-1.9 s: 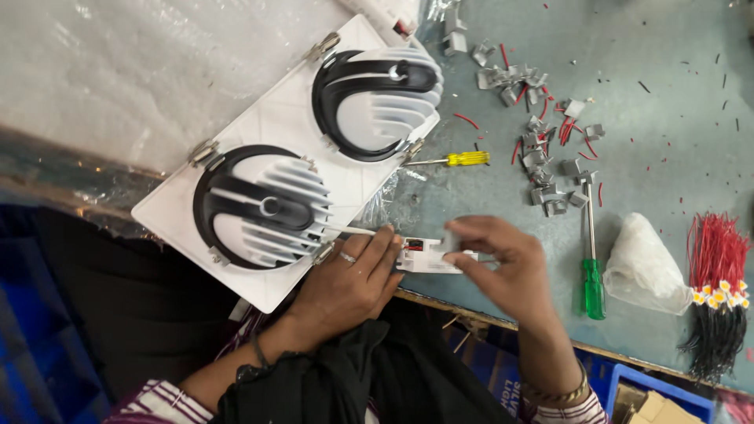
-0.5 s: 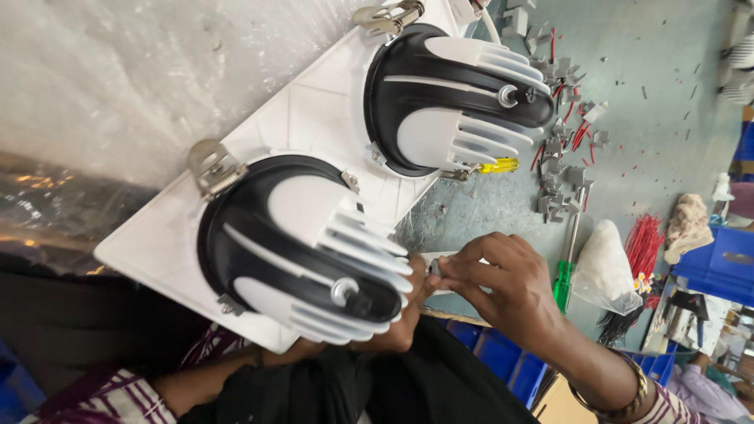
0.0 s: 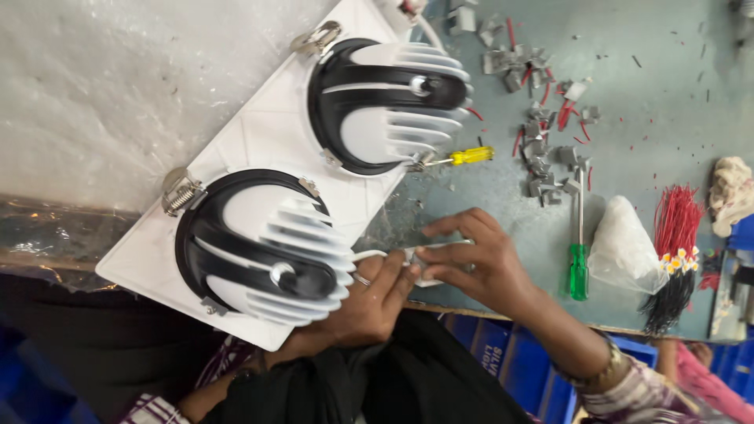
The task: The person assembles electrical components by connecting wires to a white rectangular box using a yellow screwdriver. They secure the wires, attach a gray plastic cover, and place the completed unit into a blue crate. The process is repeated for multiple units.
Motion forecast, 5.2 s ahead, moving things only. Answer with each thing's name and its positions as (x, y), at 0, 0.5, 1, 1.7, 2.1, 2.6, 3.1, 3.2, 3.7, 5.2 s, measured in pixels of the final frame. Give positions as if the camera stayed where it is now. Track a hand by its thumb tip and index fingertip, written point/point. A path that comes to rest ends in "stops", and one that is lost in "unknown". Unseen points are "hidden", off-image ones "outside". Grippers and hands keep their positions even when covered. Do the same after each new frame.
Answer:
white twin downlight fixture: (300, 177) (300, 177) (300, 177) (300, 177) (300, 177) (300, 177) (306, 156) (301, 156) (275, 179) (268, 181)
white rectangular LED driver: (398, 9) (398, 9) (398, 9) (398, 9) (398, 9) (398, 9) outside outside (529, 168) (431, 216)
small gray plastic cover: (415, 257) (435, 279) stops
green-handled screwdriver: (578, 241) (574, 234) (577, 280) (596, 315) (589, 220) (549, 252) (662, 336) stops
left hand: (396, 292)/(408, 263) (389, 277)/(387, 249) (395, 274)/(392, 243) (403, 280)/(401, 241) (392, 272)/(390, 240) (387, 267)/(391, 250) (294, 226)/(255, 188) (290, 228)/(254, 195) (233, 251)/(205, 216) (359, 202)/(371, 190)
right hand: (438, 270)/(432, 252) (558, 239)/(578, 231) (613, 256)/(597, 255) (501, 250)/(499, 255) (520, 203)/(499, 219) (515, 229)/(531, 215) outside outside (563, 157)/(548, 154) (497, 189)/(507, 180)

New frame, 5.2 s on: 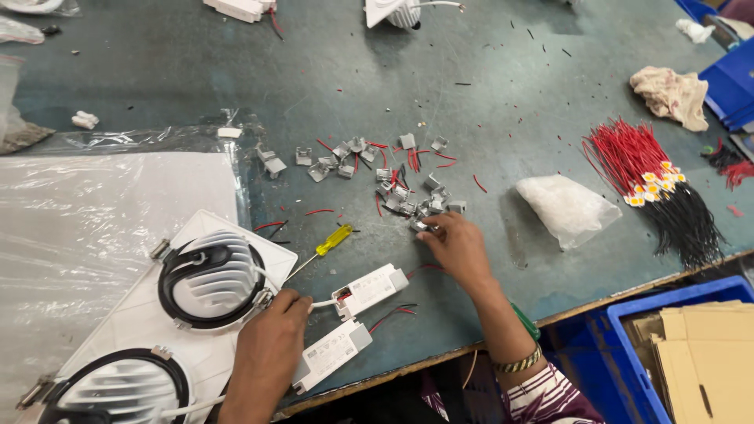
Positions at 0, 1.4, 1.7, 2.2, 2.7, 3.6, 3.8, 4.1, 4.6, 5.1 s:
white rectangular LED driver: (370, 291) (366, 287) (363, 288) (372, 284) (368, 287) (366, 284) (364, 286) (356, 289) stops
small gray plastic cover: (421, 225) (320, 279) (322, 274) (380, 270) (374, 283) (353, 284) (356, 282) (349, 288) stops
green-handled screwdriver: (503, 297) (503, 297) (503, 297) (503, 297) (503, 297) (503, 297) (503, 297) (503, 297) (503, 297) (501, 276)
left hand: (300, 317)/(308, 301) (335, 299)/(337, 293) (334, 298)/(337, 296) (332, 299)/(334, 301) (335, 298)/(336, 301) (339, 296)/(342, 296) (339, 300)/(342, 299) (341, 306)/(342, 304) (338, 317)/(340, 314) (324, 308)/(327, 308)
right hand: (423, 234)/(427, 222) (341, 273)/(319, 260) (339, 273)/(317, 255) (396, 256)/(383, 254) (387, 267)/(373, 265) (377, 285)/(361, 265) (378, 283)/(369, 265) (379, 289)/(367, 275) (374, 296)/(366, 285) (504, 273)/(514, 267)

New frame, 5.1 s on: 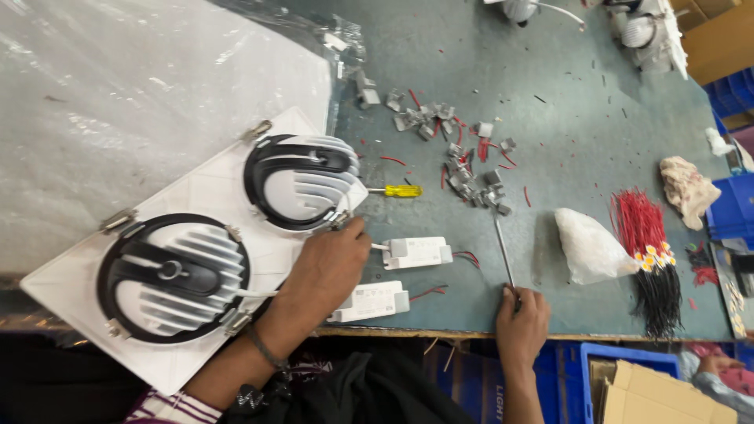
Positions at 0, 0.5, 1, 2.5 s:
white rectangular LED driver: (372, 302) (372, 302) (372, 302) (374, 285)
white rectangular LED driver: (417, 252) (417, 252) (417, 252) (383, 255)
small gray plastic cover: hidden (335, 293) hidden (328, 262)
small gray plastic cover: (398, 249) (398, 249) hidden (349, 237)
green-handled screwdriver: (511, 286) (546, 263) (495, 220) (504, 273)
left hand: (352, 253)/(354, 254) (350, 244)/(349, 248) (350, 245)/(348, 250) (210, 206)/(187, 216)
right hand: (508, 284)/(517, 283) (533, 239)/(525, 234) (446, 201)/(428, 228) (334, 294)/(343, 251)

